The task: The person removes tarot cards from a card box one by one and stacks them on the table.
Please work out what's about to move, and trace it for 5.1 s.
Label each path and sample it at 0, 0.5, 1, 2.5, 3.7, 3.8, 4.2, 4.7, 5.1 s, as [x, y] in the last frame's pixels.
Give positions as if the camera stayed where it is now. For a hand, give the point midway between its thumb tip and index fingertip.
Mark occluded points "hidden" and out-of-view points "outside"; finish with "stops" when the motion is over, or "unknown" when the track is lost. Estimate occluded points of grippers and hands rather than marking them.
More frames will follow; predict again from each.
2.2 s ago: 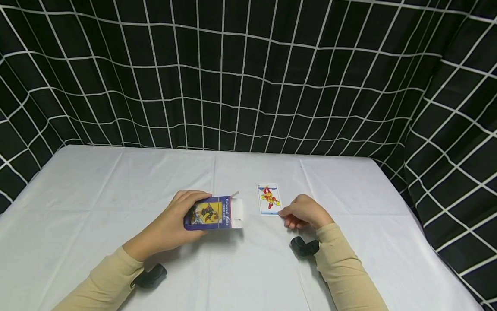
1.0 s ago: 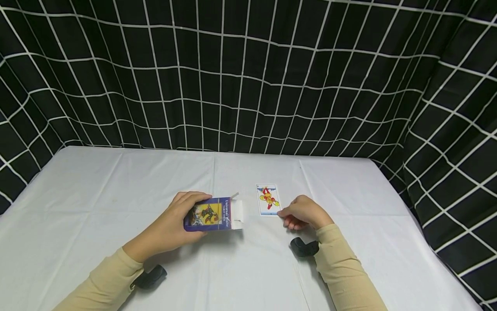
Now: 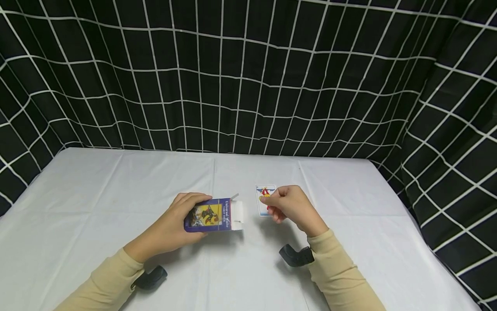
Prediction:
right hand: [275, 200] [260, 205] [255, 206] [251, 207] [260, 200] [261, 200] [263, 199] [266, 199] [269, 199]

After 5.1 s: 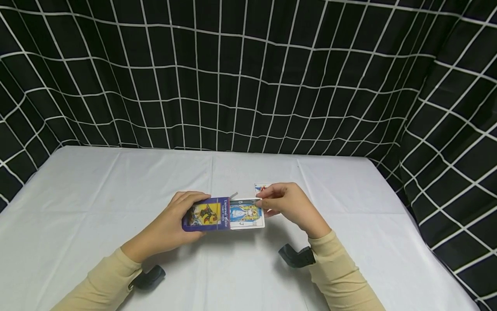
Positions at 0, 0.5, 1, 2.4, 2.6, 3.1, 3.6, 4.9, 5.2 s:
tarot card with blue-robed priestess: [245, 213] [248, 214] [248, 215] [256, 215] [258, 213] [260, 209] [261, 202] [271, 185] [271, 185]
right hand: [268, 198] [271, 198] [272, 198] [284, 201] [287, 199] [289, 198] stops

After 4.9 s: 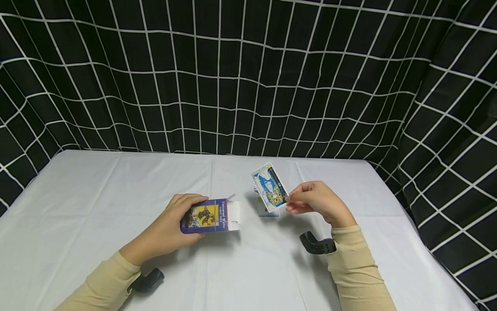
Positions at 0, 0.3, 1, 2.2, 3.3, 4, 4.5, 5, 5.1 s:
tarot card with blue-robed priestess: [270, 187] [272, 187] [268, 195] [267, 200] [265, 201] [262, 193] stops
right hand: [294, 196] [292, 198] [286, 205] [286, 211] [288, 211] [288, 201] [278, 193] [265, 197] [263, 198]

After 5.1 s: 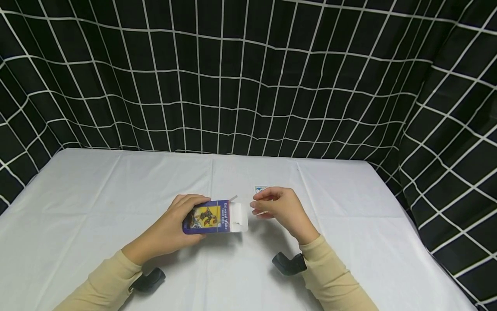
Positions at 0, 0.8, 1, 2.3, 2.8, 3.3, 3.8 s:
right hand: [264, 198] [253, 206] [251, 207] [247, 212] [250, 210] [254, 207] [257, 207]

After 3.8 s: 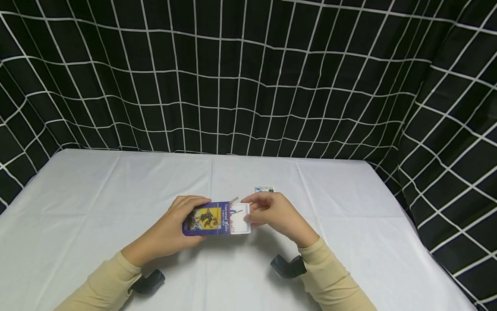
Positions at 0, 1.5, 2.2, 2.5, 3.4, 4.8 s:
tarot card with orange figure carrying swords: [240, 218] [247, 217] [251, 217] [253, 217] [259, 214] [267, 197]
right hand: [256, 207] [269, 200] [275, 201] [277, 201] [286, 198] [296, 192]

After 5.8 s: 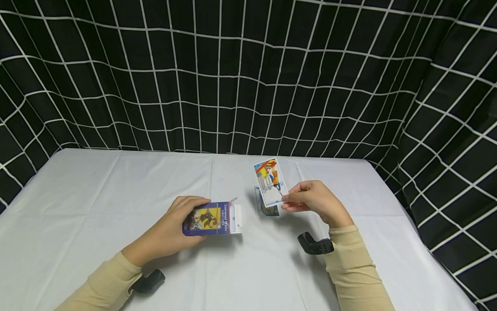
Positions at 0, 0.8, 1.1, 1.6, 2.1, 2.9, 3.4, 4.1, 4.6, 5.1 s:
tarot card with orange figure carrying swords: [270, 182] [268, 194] [267, 195] [266, 197] stops
right hand: [292, 195] [285, 204] [284, 205] [283, 208] [285, 211] [285, 212] [286, 213] [286, 198] [286, 202] [286, 202]

